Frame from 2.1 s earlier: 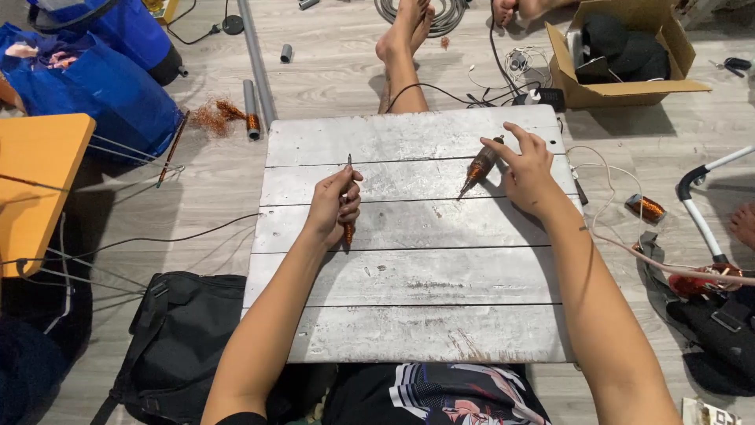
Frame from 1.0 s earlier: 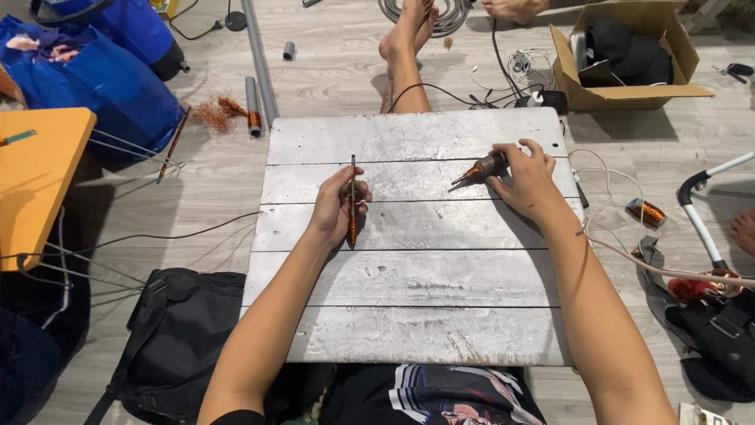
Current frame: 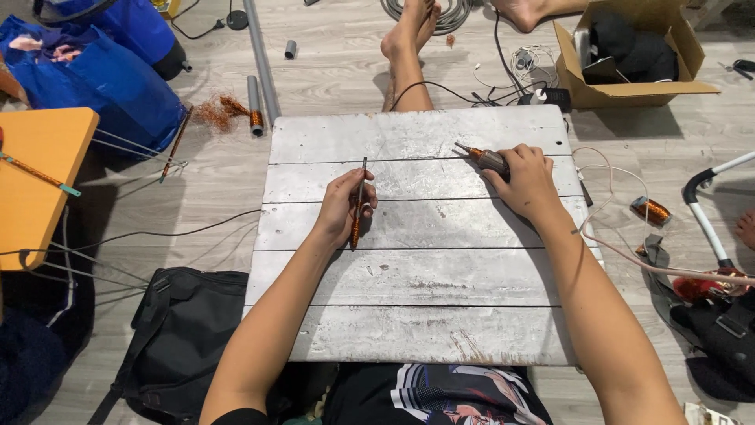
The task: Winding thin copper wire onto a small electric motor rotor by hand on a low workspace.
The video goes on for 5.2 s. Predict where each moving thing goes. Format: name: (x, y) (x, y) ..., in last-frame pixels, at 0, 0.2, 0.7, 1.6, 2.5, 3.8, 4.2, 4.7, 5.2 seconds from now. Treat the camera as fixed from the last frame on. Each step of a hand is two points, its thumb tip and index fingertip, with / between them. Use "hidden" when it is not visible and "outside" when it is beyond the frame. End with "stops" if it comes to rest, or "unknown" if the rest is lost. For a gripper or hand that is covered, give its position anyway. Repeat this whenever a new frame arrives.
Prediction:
thin metal rod wound with copper wire: (359, 204) (359, 204) (360, 205) (383, 211) (398, 199) (399, 194) (402, 193) (404, 192) (397, 200)
right hand: (489, 173)/(498, 157) (486, 172)/(498, 156) (485, 172)/(499, 156) (416, 223)/(396, 226) (416, 229)/(409, 223) (419, 217)/(412, 212) (418, 213)/(417, 188) (424, 212)/(419, 204) (419, 215)/(414, 237)

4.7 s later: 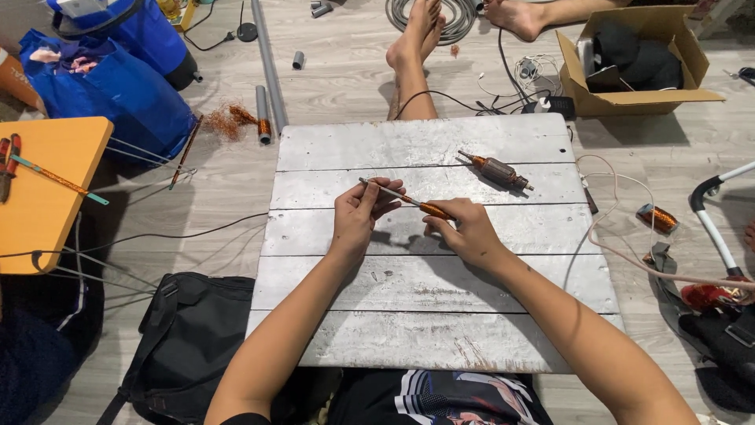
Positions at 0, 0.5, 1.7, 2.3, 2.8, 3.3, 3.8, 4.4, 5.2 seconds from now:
right hand: (427, 219)/(422, 211) (423, 222)/(417, 244) (425, 218)/(413, 241) (420, 222)/(424, 214) (424, 221)/(417, 225) (423, 216)/(409, 228) (425, 217)/(424, 203) (425, 215)/(422, 207) (421, 220)/(423, 212)

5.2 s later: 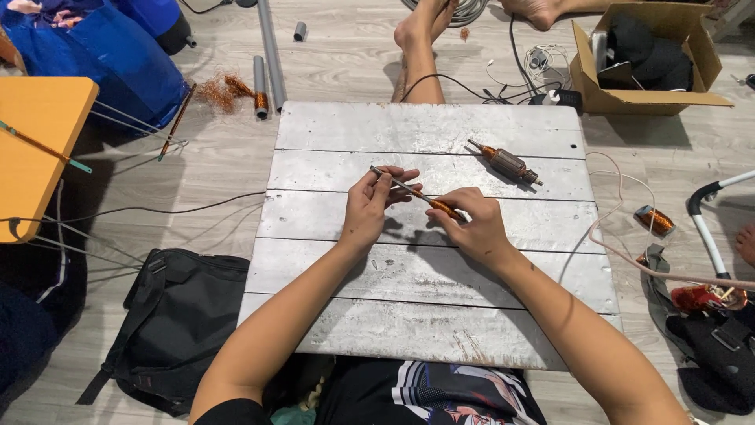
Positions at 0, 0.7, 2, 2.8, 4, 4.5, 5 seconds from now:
motor rotor with copper windings: (507, 163) (507, 163) (507, 163) (507, 163) (504, 169) (494, 171) (497, 166)
thin metal rod wound with copper wire: (418, 194) (419, 193) (416, 196) (434, 192) (436, 208) stops
left hand: (384, 171)/(400, 172) (383, 173)/(399, 172) (383, 175)/(399, 175) (400, 194)/(404, 171) (460, 176)/(466, 150) (400, 169)/(398, 156) (366, 209)/(355, 206)
right hand: (429, 210)/(432, 202) (431, 210)/(431, 216) (429, 216)/(429, 204) (443, 201)/(444, 194) (490, 179)/(490, 153) (485, 181)/(482, 156) (489, 175)/(479, 151)

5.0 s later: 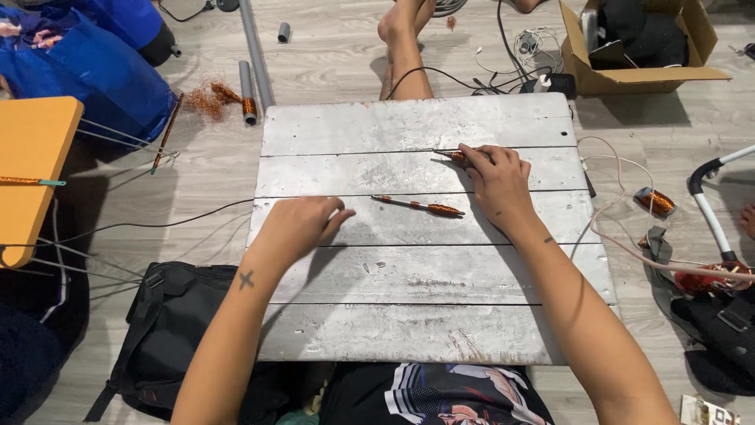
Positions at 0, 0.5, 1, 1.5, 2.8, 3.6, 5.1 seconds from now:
motor rotor with copper windings: (475, 161) (480, 159) (496, 154) (495, 154) (495, 152) (497, 155) (502, 155)
left hand: (345, 213)/(336, 210) (304, 261)/(297, 261) (269, 286)/(265, 285) (237, 309)/(239, 303) (426, 161)/(420, 161) (269, 190)/(271, 208) (421, 212)/(413, 218)
right hand: (471, 169)/(459, 146) (473, 167)/(467, 145) (492, 163)/(490, 138) (490, 164)/(489, 139) (489, 165)/(487, 136) (492, 165)/(490, 136) (420, 220)/(420, 204)

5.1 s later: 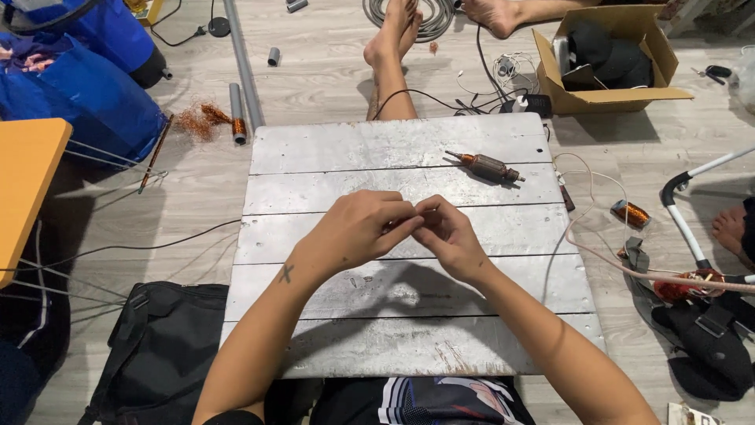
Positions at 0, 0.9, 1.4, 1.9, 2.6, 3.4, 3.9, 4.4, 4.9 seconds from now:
thin metal rod wound with copper wire: hidden (407, 221) (405, 222) (416, 216) (416, 200) (414, 210) (414, 213) (411, 224) (415, 264)
left hand: (414, 220)/(407, 226) (388, 217)/(388, 211) (393, 203)/(406, 200) (405, 207)/(417, 184) (412, 216)/(426, 196) (402, 216)/(415, 216) (412, 217)/(411, 233) (410, 221)/(409, 243) (418, 265)/(417, 277)
right hand: (413, 228)/(413, 213) (446, 199)/(444, 197) (418, 221)/(413, 216) (415, 217)/(417, 210) (416, 213)/(416, 207) (417, 213)/(431, 240) (418, 213)/(430, 239) (412, 223)/(424, 241) (421, 232)/(423, 231)

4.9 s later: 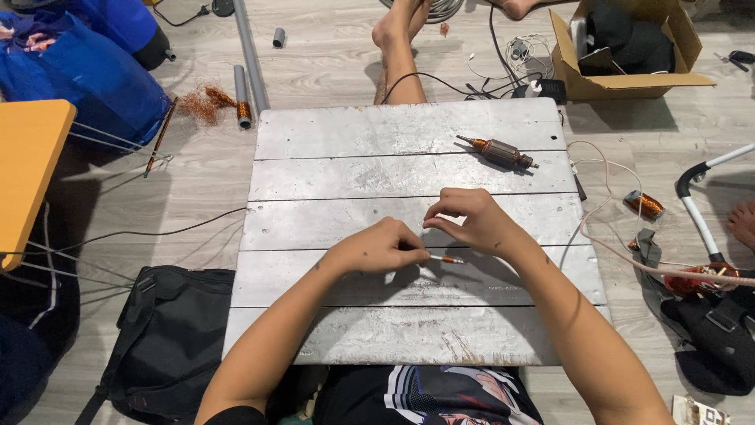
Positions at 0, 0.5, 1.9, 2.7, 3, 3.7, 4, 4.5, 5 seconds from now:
thin metal rod wound with copper wire: (420, 254) (391, 198) (409, 244) (393, 207) (409, 232) (389, 202) (406, 233) (396, 210) (391, 199)
left hand: (424, 255)/(423, 266) (393, 196)/(398, 212) (406, 246)/(411, 254) (392, 213)/(395, 228) (406, 239)/(409, 248) (389, 210)/(390, 222) (404, 236)/(405, 250) (397, 211)/(398, 224) (389, 200)/(397, 216)
right hand: (427, 221)/(430, 220) (416, 230)/(414, 228) (419, 220)/(417, 219) (413, 229)/(412, 226) (421, 219)/(420, 216) (411, 228)/(408, 223) (417, 215)/(415, 213) (417, 216)/(416, 215) (419, 225)/(420, 221)

